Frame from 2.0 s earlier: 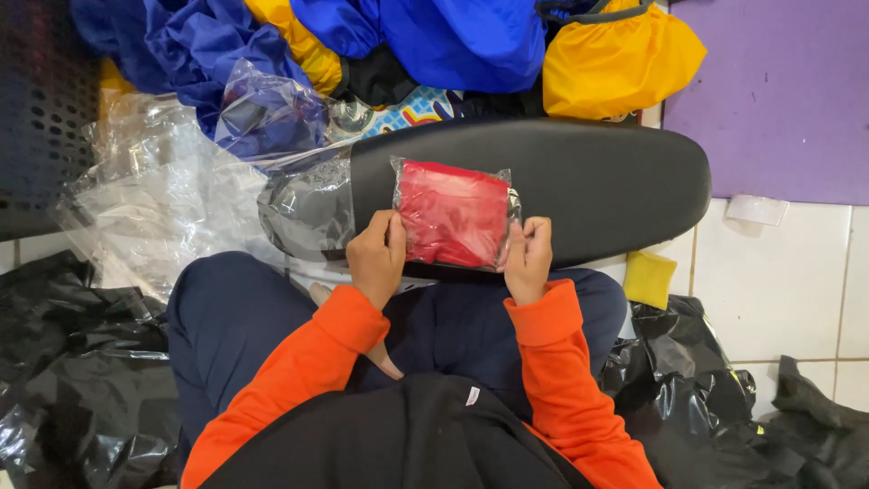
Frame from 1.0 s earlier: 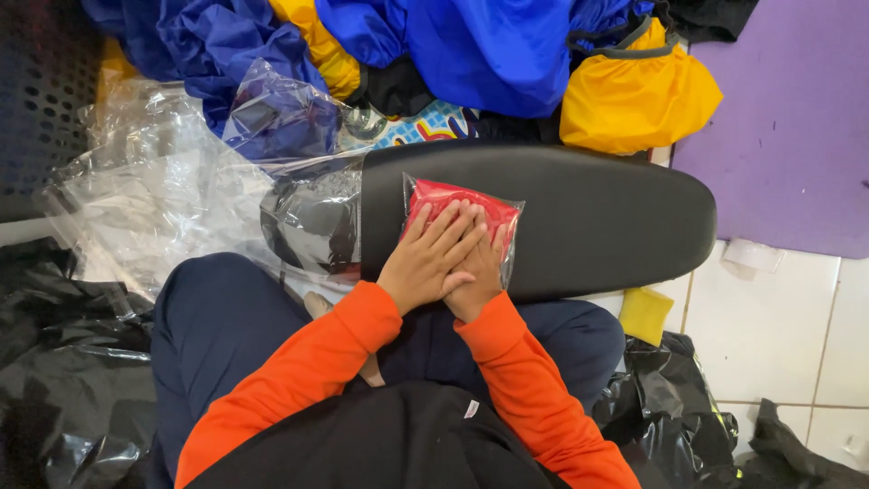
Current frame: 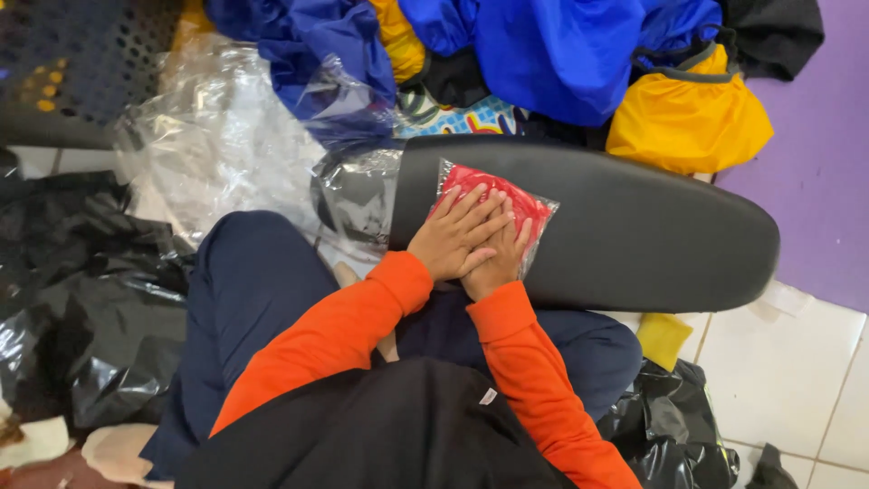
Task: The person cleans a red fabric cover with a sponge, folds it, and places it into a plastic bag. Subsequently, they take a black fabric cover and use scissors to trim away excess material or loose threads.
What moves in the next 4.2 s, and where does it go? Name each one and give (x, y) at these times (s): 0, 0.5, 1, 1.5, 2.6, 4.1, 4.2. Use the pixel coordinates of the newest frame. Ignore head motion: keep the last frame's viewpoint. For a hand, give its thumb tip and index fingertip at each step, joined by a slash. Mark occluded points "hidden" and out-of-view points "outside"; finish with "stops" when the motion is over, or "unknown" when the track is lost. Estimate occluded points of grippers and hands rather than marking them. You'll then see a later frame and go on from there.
red fabric cover in clear wrapper: (493, 217) (498, 211) (500, 224) (504, 230) (512, 243) (519, 313) (497, 307)
black plastic mailing bag: hidden (43, 299) (88, 266) (101, 255) (497, 292) (325, 223) (332, 223)
left hand: (496, 256)/(511, 214) (455, 254)/(466, 232) (127, 329)/(112, 313) (129, 312)/(76, 266) (397, 240)/(365, 200) (417, 220)/(435, 206) (426, 226)/(444, 205)
right hand: (463, 237)/(476, 199) (463, 235)/(479, 198) (473, 241)/(489, 204) (477, 243)/(494, 207) (506, 252)/(514, 221) (523, 314)/(577, 284) (502, 306)/(565, 274)

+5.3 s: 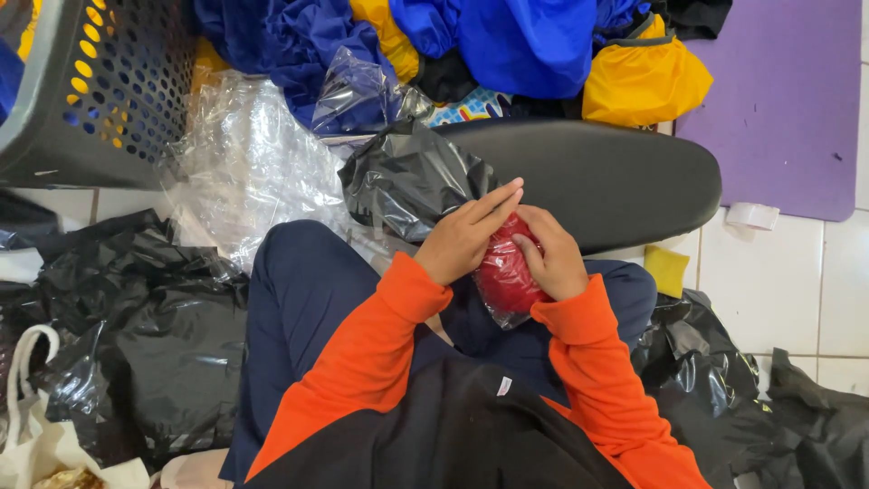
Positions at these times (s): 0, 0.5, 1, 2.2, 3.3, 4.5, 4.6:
red fabric cover in clear wrapper: (511, 266) (508, 276) (521, 267) (486, 247) (497, 214) stops
black plastic mailing bag: (414, 183) (446, 156) (480, 135) (461, 151) (467, 137) (459, 162) (461, 161)
left hand: (485, 219)/(520, 189) (519, 235)/(558, 222) (504, 223)/(440, 190) (450, 194)/(485, 199) (479, 225)/(479, 226) (486, 250)/(479, 247) (487, 250)/(481, 248)
right hand: (513, 236)/(510, 208) (522, 239)/(521, 236) (548, 227)/(557, 204) (514, 253)/(501, 249) (524, 215)/(513, 215) (515, 226)/(515, 215) (513, 222)/(517, 207)

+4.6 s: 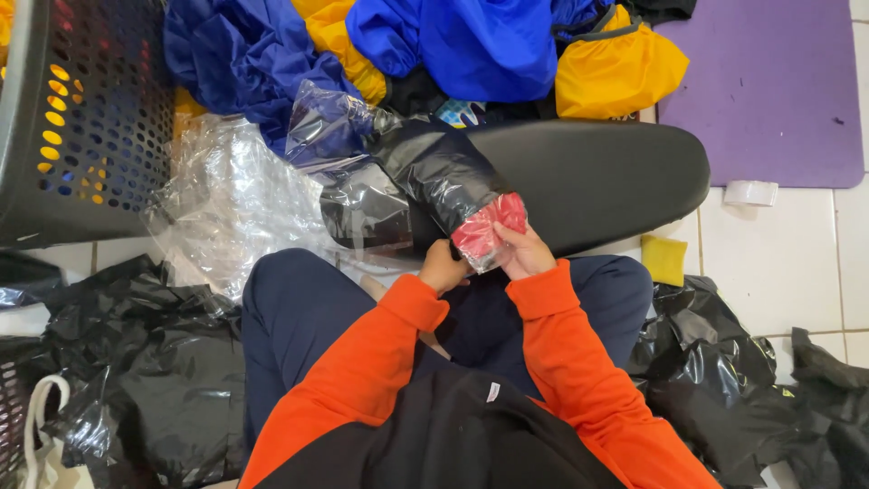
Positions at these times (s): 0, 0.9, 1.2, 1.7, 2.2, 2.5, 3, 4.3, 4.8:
red fabric cover in clear wrapper: (483, 223) (485, 229) (484, 228) (503, 237) (506, 242) (492, 242) hidden hidden hidden
black plastic mailing bag: (437, 174) (446, 169) (449, 167) (476, 166) (472, 162) (498, 161) (504, 164) (487, 192) (487, 200)
left hand: (475, 257)/(470, 256) (478, 256)/(475, 258) (478, 259)/(475, 256) (482, 232)/(488, 208) (483, 228)/(490, 225) (474, 222)/(485, 218) (500, 237)/(508, 232) (456, 273)/(441, 271) (431, 209)/(456, 200)
right hand: (496, 226)/(498, 211) (487, 225)/(481, 218) (477, 221)/(480, 206) (500, 228)/(497, 225) (489, 239)/(490, 225) (501, 225)/(495, 222) (491, 229)/(484, 223) (494, 223)/(477, 222) (512, 289)/(507, 279)

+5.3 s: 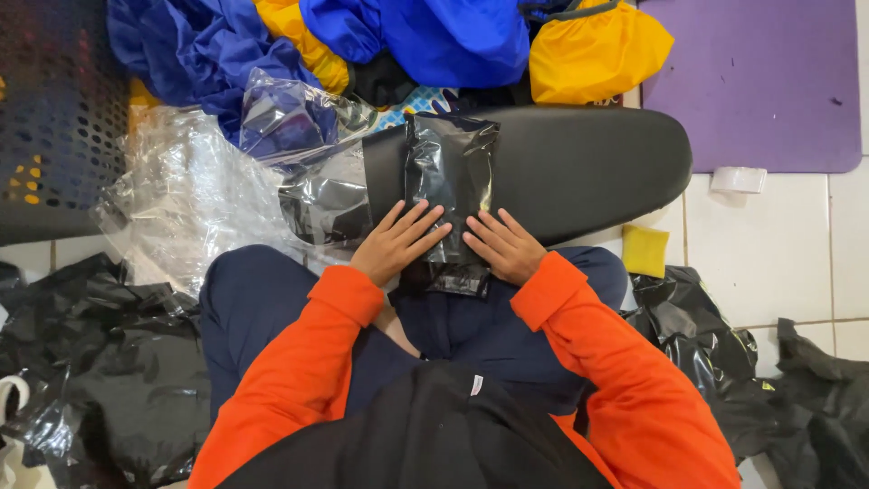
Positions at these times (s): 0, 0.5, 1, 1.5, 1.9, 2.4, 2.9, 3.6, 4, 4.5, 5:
black plastic mailing bag: (451, 198) (462, 190) (464, 200) (460, 196) (460, 190) (454, 189) (455, 189) (461, 189) (496, 205) (483, 195) (482, 195)
left hand: (421, 234)/(451, 224) (431, 234)/(450, 216) (431, 207)/(434, 213) (434, 208)/(430, 209) (483, 202)/(478, 162) (473, 198)/(467, 160) (470, 199)/(464, 161) (453, 182)/(463, 160) (500, 193)/(476, 139) (519, 213)/(519, 175) (518, 214)/(521, 175)
right hand: (489, 249)/(464, 234) (510, 235)/(490, 223) (521, 206)/(516, 216) (468, 230)/(467, 195) (466, 219)/(457, 199) (466, 218)/(453, 197) (463, 219)/(451, 197) (453, 243)/(456, 192) (567, 178)/(524, 186) (540, 172)/(551, 143) (533, 178)/(534, 152)

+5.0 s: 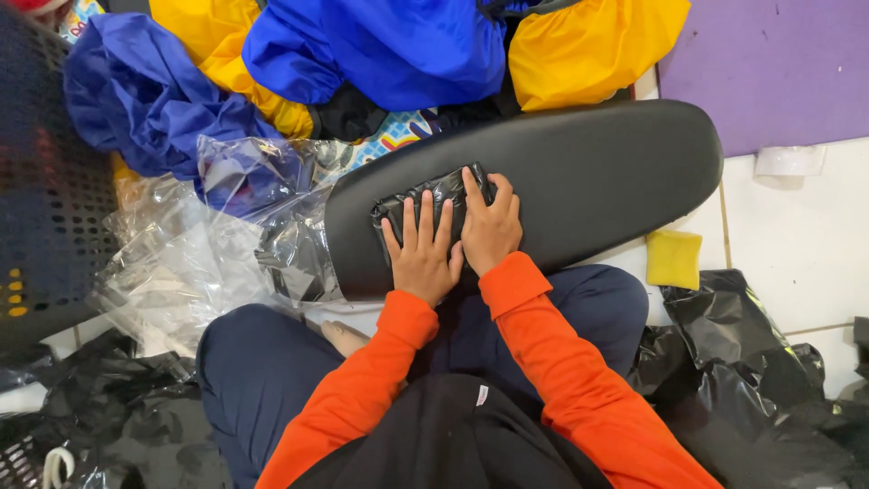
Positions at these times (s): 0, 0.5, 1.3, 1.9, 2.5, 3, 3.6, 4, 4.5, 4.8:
black plastic mailing bag: (432, 215) (431, 219) (730, 417) (773, 346) stops
black fabric cover: (348, 115) (348, 115) (348, 115) (348, 115) (348, 115) (348, 115) (354, 77) (346, 71) (370, 227) (430, 283)
left hand: (460, 239)/(451, 199) (462, 265)/(446, 220) (488, 373)/(506, 362) (387, 305)/(372, 274) (387, 267)/(341, 231) (375, 228)/(349, 202) (387, 211)/(366, 184) (388, 209)/(368, 183) (394, 232)/(367, 203) (405, 268)/(379, 230)
right hand: (472, 197)/(464, 170) (462, 223)/(491, 191) (783, 479)/(799, 469) (523, 338)/(534, 305) (440, 167)/(451, 138) (439, 154)/(451, 120) (367, 97)/(378, 86) (371, 83)/(375, 77) (565, 169)/(521, 149) (605, 236)/(571, 201)

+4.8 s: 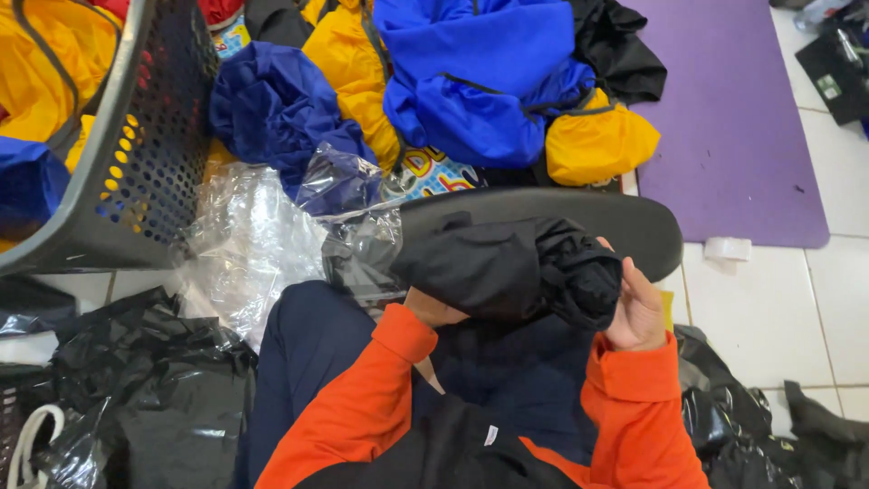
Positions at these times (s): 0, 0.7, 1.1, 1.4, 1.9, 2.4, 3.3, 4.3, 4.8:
black fabric cover: (513, 269) (537, 322) (538, 376) (556, 357) (534, 419) (538, 419) (559, 389) (546, 358) (534, 383)
left hand: (472, 271)/(454, 241) (503, 350)/(504, 316) (524, 375)/(546, 364) (485, 381)/(524, 366) outside/(601, 465) (585, 472)/(588, 455) (654, 475)/(662, 465) (586, 361)/(595, 364) (543, 406)/(555, 411)
right hand: (629, 262)/(601, 240) (659, 382)/(741, 336) (633, 442)/(634, 447) (648, 452)/(653, 444) (654, 470)/(649, 461) outside (785, 458)/(796, 459) (644, 344)/(651, 325) (641, 359)/(659, 348)

